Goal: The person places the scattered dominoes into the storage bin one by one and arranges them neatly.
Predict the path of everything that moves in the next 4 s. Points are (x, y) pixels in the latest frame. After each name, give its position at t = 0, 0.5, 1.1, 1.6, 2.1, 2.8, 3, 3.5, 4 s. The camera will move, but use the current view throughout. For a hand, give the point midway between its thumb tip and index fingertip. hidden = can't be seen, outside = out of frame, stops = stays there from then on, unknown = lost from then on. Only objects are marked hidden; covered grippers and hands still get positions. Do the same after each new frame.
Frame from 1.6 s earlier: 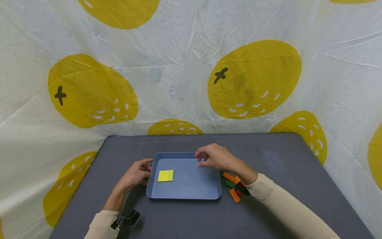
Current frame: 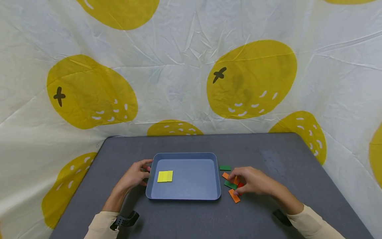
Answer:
orange domino: (235, 196) (235, 196) (233, 196) (234, 196) (235, 196) (234, 195) (233, 195) (229, 189) (217, 180)
right hand: (235, 189) (238, 195) (236, 197) (237, 199) (237, 199) (237, 198) (236, 196) (232, 189) (221, 182)

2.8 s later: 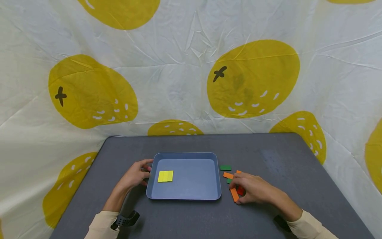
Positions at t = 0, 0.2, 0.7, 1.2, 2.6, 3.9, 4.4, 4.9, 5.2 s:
orange domino: (235, 195) (234, 194) (229, 187) (218, 178) (192, 168) (175, 172) stops
right hand: (237, 198) (236, 196) (232, 189) (221, 181) (195, 172) (178, 176) stops

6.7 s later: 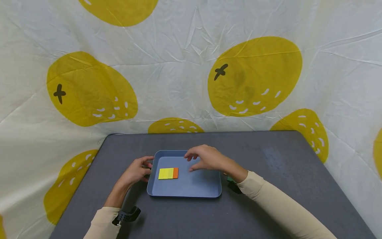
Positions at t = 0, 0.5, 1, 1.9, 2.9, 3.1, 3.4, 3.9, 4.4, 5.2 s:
orange domino: hidden (230, 174) (230, 174) (230, 174) (235, 171) (235, 172) (235, 172) (234, 170) (232, 168) (225, 163)
right hand: (191, 166) (206, 165) (222, 167) (233, 174) (237, 172) (238, 173) (238, 174) (237, 172) (235, 169) (228, 166)

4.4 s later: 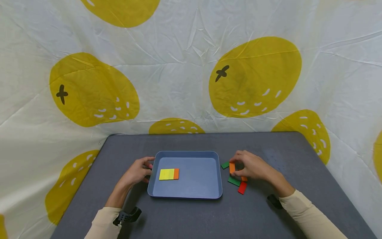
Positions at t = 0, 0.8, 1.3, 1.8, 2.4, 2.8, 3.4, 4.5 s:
orange domino: (232, 169) (225, 164) (218, 161) (209, 161) (198, 164) (191, 164) (184, 169) (181, 172)
right hand: (236, 170) (228, 166) (220, 164) (211, 164) (200, 166) (193, 167) (187, 171) (184, 175)

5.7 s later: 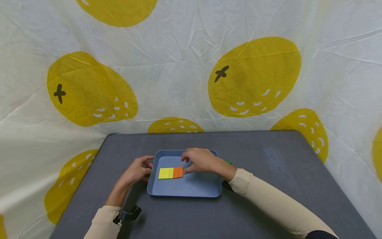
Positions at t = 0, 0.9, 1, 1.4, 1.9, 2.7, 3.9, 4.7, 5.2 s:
orange domino: (243, 175) (243, 175) (243, 175) (243, 175) (243, 175) (243, 172) (242, 170) (235, 162) (224, 158)
right hand: (187, 169) (208, 165) (211, 165) (224, 164) (239, 168) (245, 175) (245, 172) (238, 165) (227, 162)

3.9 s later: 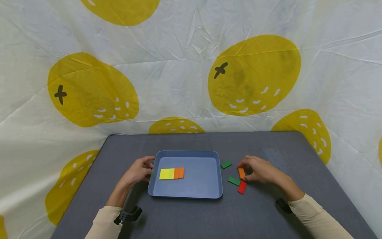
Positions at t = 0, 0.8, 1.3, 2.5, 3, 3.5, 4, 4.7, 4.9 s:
orange domino: (242, 173) (234, 166) (223, 162) (199, 162) (194, 163) (190, 166) (187, 171) stops
right hand: (245, 175) (238, 167) (227, 165) (202, 164) (197, 166) (193, 169) (190, 172) stops

